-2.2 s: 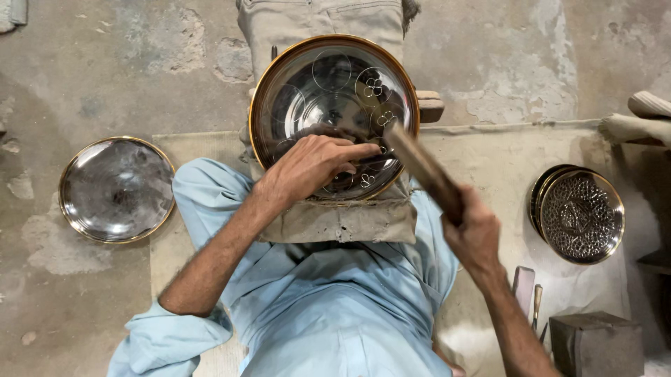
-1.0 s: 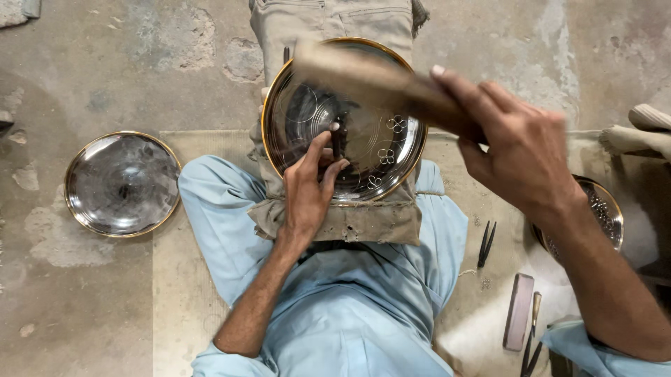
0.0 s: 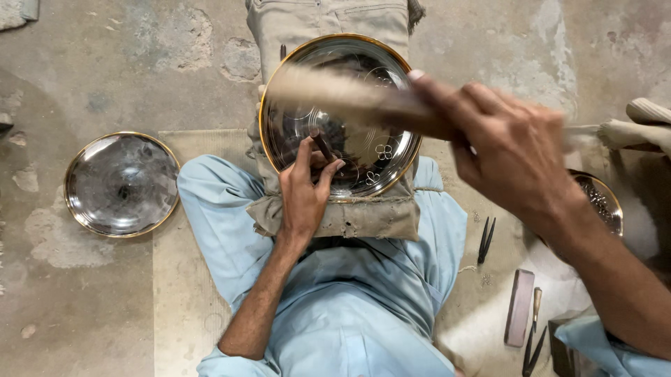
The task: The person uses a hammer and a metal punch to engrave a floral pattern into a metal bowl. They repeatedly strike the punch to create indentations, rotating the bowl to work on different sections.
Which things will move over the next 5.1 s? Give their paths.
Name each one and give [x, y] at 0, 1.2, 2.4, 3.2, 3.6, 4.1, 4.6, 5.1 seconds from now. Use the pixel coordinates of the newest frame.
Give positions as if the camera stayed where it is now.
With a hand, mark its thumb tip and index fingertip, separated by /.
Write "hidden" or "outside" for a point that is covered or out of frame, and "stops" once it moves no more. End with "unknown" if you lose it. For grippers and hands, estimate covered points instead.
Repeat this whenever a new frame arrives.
wooden mallet stick: [414, 111] [456, 106] [472, 121] [438, 135] [464, 166] [441, 169] [437, 157] [477, 152]
dark metal punch: [322, 147] [317, 151] [337, 145] [366, 148] [374, 155] [373, 153] [366, 150] [371, 160]
left hand: [338, 162]/[326, 141] [341, 161]/[321, 148] [347, 160]/[334, 131] [354, 167]/[366, 134] [361, 173]/[380, 141] [359, 173]/[379, 142] [352, 172]/[363, 135] [352, 176]/[370, 141]
right hand: [449, 127]/[421, 77] [441, 107]/[392, 91] [484, 125]/[435, 98] [480, 160]/[470, 120] [472, 190]/[474, 153] [468, 198]/[468, 163] [463, 201]/[465, 156] [472, 185]/[497, 143]

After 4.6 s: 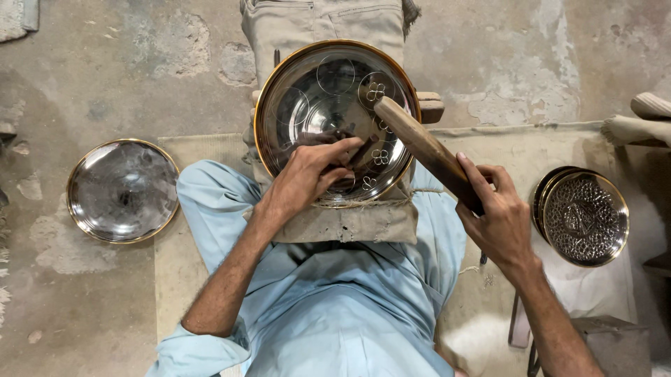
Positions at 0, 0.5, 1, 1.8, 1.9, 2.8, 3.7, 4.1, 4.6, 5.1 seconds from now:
wooden mallet stick: [435, 157] [475, 152] [482, 133] [429, 126] [398, 109] [451, 124] [416, 116] [456, 147] [444, 171] [454, 206]
dark metal punch: [363, 152] [367, 162] [364, 159] [322, 162] [322, 161] [323, 157] [327, 158] [347, 159] [371, 162] [384, 175]
left hand: [350, 174]/[360, 137] [349, 178]/[366, 143] [346, 176]/[361, 141] [336, 176]/[319, 148] [335, 175]/[315, 148] [342, 170]/[323, 155] [344, 174]/[327, 149] [346, 173]/[346, 145] [357, 182]/[373, 148] [361, 185]/[393, 166]
right hand: [463, 201]/[463, 156] [471, 185]/[494, 142] [469, 179]/[494, 134] [441, 130]/[411, 106] [437, 140]/[413, 88] [461, 123]/[420, 104] [442, 130]/[420, 89] [467, 157]/[441, 130] [472, 206]/[473, 167] [454, 236]/[474, 210]

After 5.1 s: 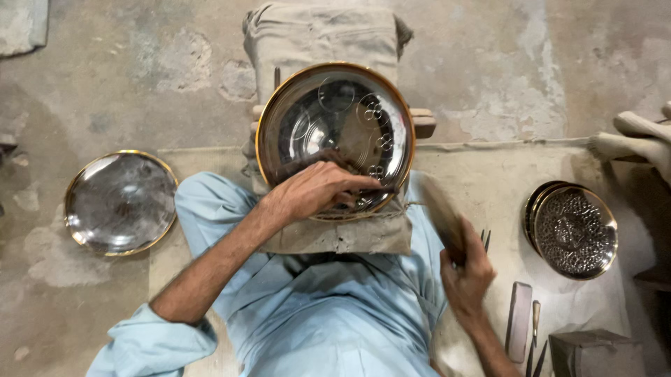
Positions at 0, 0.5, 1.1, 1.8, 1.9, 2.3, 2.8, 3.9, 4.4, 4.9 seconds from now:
wooden mallet stick: [445, 220] [445, 189] [452, 164] [424, 246] [454, 266] [451, 248] [479, 213] [401, 123] [440, 156] [462, 166]
dark metal punch: [375, 190] [345, 151] [367, 169] [387, 203] [387, 206] [386, 205] [374, 185] [333, 165] [331, 168] [366, 178]
left hand: [353, 199]/[384, 181] [342, 179]/[349, 139] [354, 186]/[375, 157] [352, 193]/[389, 195] [354, 195]/[390, 194] [358, 190]/[392, 191] [353, 193]/[380, 173] [338, 185]/[327, 155] [339, 183]/[325, 156] [352, 195]/[369, 163]
right hand: [446, 250]/[464, 224] [418, 213]/[431, 196] [415, 192]/[435, 173] [407, 272]/[425, 269] [405, 275]/[419, 272] [412, 266]/[425, 262] [426, 247]/[443, 239] [452, 158]/[418, 125] [463, 166]/[429, 129] [455, 223]/[466, 194]

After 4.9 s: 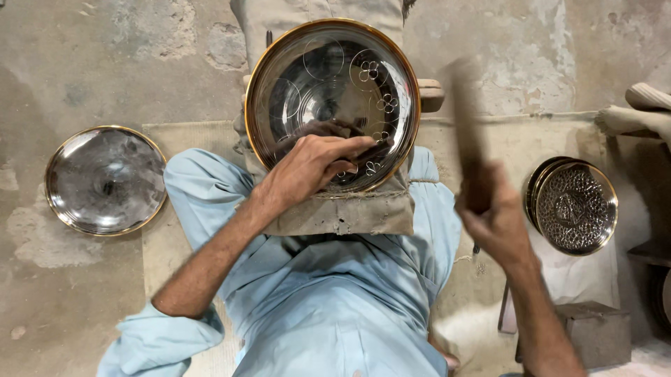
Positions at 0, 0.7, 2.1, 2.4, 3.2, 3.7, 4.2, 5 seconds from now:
wooden mallet stick: [471, 141] [467, 239] [463, 224] [497, 204] [509, 160] [440, 129] [454, 123] [468, 138]
dark metal punch: [369, 152] [386, 187] [395, 181] [377, 153] [373, 146] [340, 135] [344, 134] [365, 139]
left hand: [353, 169]/[373, 136] [356, 171]/[396, 174] [362, 163]/[399, 164] [363, 167]/[390, 144] [356, 163]/[377, 134] [350, 155]/[340, 120] [350, 154]/[344, 121] [357, 162]/[361, 126]
right hand: [459, 200]/[473, 171] [433, 243]/[448, 230] [434, 237]/[453, 224] [447, 222]/[471, 202] [470, 199]/[489, 161] [475, 166]/[471, 119] [474, 125]/[443, 88] [487, 148]/[477, 108]

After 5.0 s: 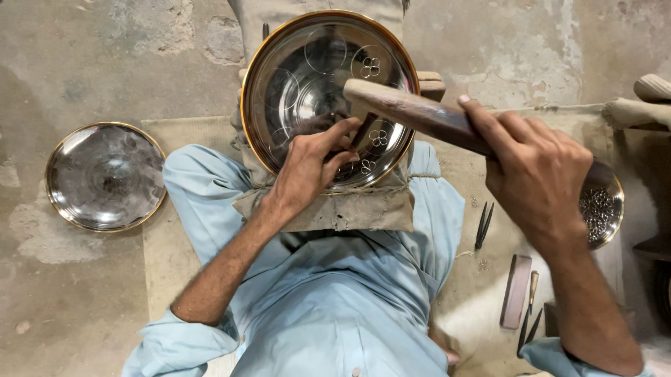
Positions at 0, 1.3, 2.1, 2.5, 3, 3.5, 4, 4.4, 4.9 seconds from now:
wooden mallet stick: [467, 130] [465, 168] [488, 106] [461, 120] [430, 179] [416, 174] [427, 161] [429, 124] [418, 134]
dark metal punch: [362, 132] [352, 132] [321, 131] [342, 148] [353, 156] [352, 161] [342, 149] [339, 142] [309, 140]
left hand: [353, 156]/[357, 119] [348, 143]/[371, 119] [323, 164]/[315, 118] [334, 171]/[347, 135] [334, 175]/[360, 144] [313, 169]/[362, 149] [330, 171]/[346, 133] [328, 167]/[334, 127] [322, 162]/[306, 126]
right hand: [486, 140]/[475, 99] [437, 194]/[452, 183] [420, 148]/[440, 131] [424, 179]/[434, 158] [437, 196]/[450, 165] [435, 204]/[447, 172] [444, 188]/[445, 147] [439, 177]/[437, 123] [444, 170]/[435, 120]

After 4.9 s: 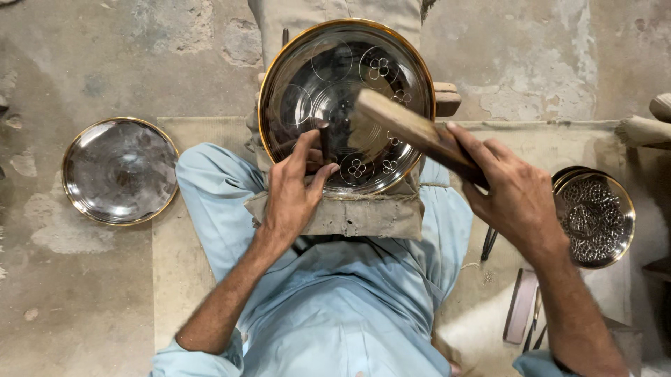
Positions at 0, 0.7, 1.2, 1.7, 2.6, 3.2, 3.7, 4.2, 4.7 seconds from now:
wooden mallet stick: [435, 141] [446, 108] [453, 117] [471, 134] [475, 205] [442, 197] [440, 140] [460, 126] [451, 136]
dark metal punch: [325, 143] [315, 150] [328, 145] [335, 150] [367, 165] [342, 138] [322, 141] [319, 147] [325, 147]
left hand: [337, 166]/[323, 130] [336, 167]/[315, 140] [343, 170]/[325, 134] [342, 173]/[330, 137] [351, 183]/[373, 153] [340, 167]/[347, 131] [330, 167]/[317, 126] [328, 166]/[314, 130] [333, 171]/[324, 136]
right hand: [460, 178]/[453, 128] [443, 113]/[406, 82] [459, 129]/[428, 88] [481, 148]/[452, 107] [455, 227]/[467, 184] [450, 235]/[463, 195] [456, 154]/[450, 119] [463, 134]/[429, 95] [455, 147]/[434, 103]

